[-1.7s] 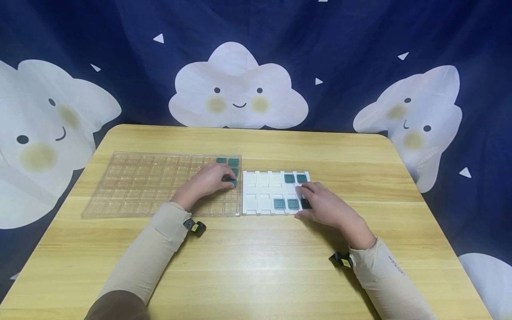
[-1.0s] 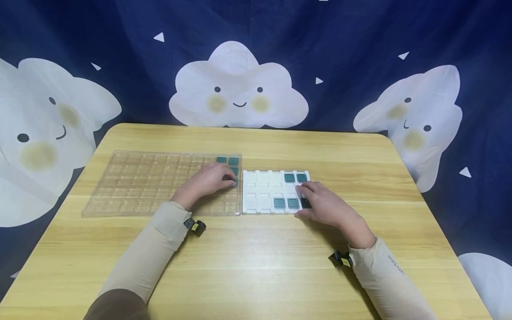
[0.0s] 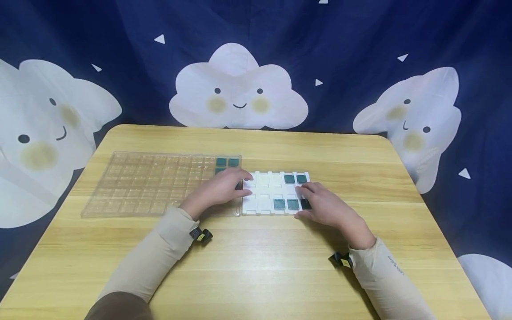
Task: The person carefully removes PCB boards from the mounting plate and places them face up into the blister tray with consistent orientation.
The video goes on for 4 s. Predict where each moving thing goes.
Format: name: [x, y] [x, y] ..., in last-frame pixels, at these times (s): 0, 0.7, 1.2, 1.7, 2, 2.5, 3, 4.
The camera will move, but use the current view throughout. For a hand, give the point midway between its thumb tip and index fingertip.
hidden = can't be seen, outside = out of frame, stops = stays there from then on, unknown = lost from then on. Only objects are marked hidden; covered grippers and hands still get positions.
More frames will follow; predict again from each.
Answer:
left hand: [250, 186] [260, 194] [267, 193] [273, 195] [278, 198] [282, 205] stops

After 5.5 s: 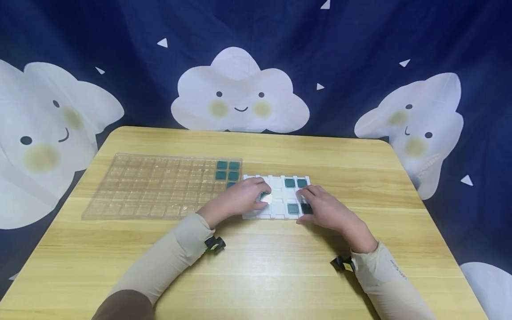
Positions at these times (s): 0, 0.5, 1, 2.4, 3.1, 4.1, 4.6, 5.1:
green square PCB board: [266, 197] [256, 192] [250, 188] [223, 184] [220, 184] stops
left hand: [268, 200] [259, 195] [252, 189] [226, 184] [221, 184] [221, 187] [223, 188] [236, 183]

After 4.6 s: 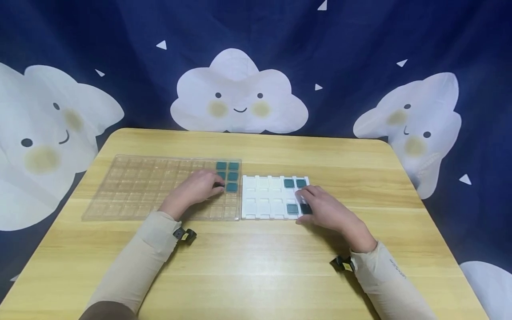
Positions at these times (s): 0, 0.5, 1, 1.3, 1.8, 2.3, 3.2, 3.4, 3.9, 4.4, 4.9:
green square PCB board: [289, 183] [289, 183] [289, 183] [289, 183] [289, 183] [289, 183] [289, 183] [289, 183] [289, 182] [289, 181] [280, 178]
left hand: [223, 188] [236, 183] [252, 180] [263, 180] [274, 180] [282, 181] [290, 182] [291, 183] [291, 183] [291, 182] [282, 179]

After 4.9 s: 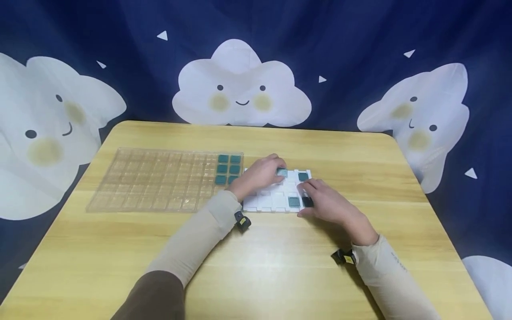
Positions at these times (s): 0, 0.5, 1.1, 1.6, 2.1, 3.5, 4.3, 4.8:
green square PCB board: [282, 172] [267, 172] [249, 173] [240, 178] [234, 185] [232, 191] stops
left hand: [284, 173] [269, 172] [250, 174] [241, 179] [237, 186] [234, 193] [236, 193] [251, 194]

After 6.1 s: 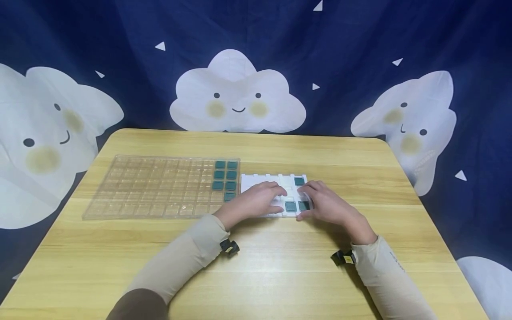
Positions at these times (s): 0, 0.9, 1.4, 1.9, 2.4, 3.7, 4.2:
green square PCB board: [290, 206] [291, 206] [291, 206] [291, 207] [290, 205] [268, 200] [264, 198]
left hand: [284, 203] [293, 208] [292, 208] [292, 209] [292, 208] [270, 204] [265, 200]

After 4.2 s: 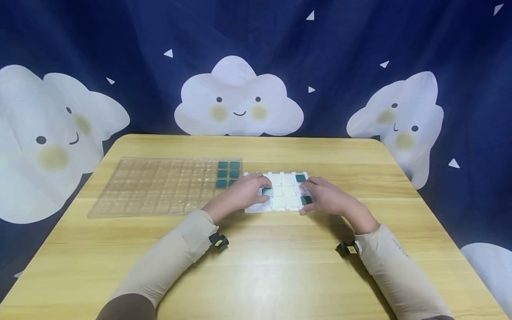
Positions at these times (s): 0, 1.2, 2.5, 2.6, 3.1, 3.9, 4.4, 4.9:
green square PCB board: [267, 192] [239, 185] [220, 191] [220, 191] [220, 191] hidden hidden hidden
left hand: [268, 194] [241, 186] [221, 191] [221, 191] [222, 192] [244, 186] [270, 183] [281, 179]

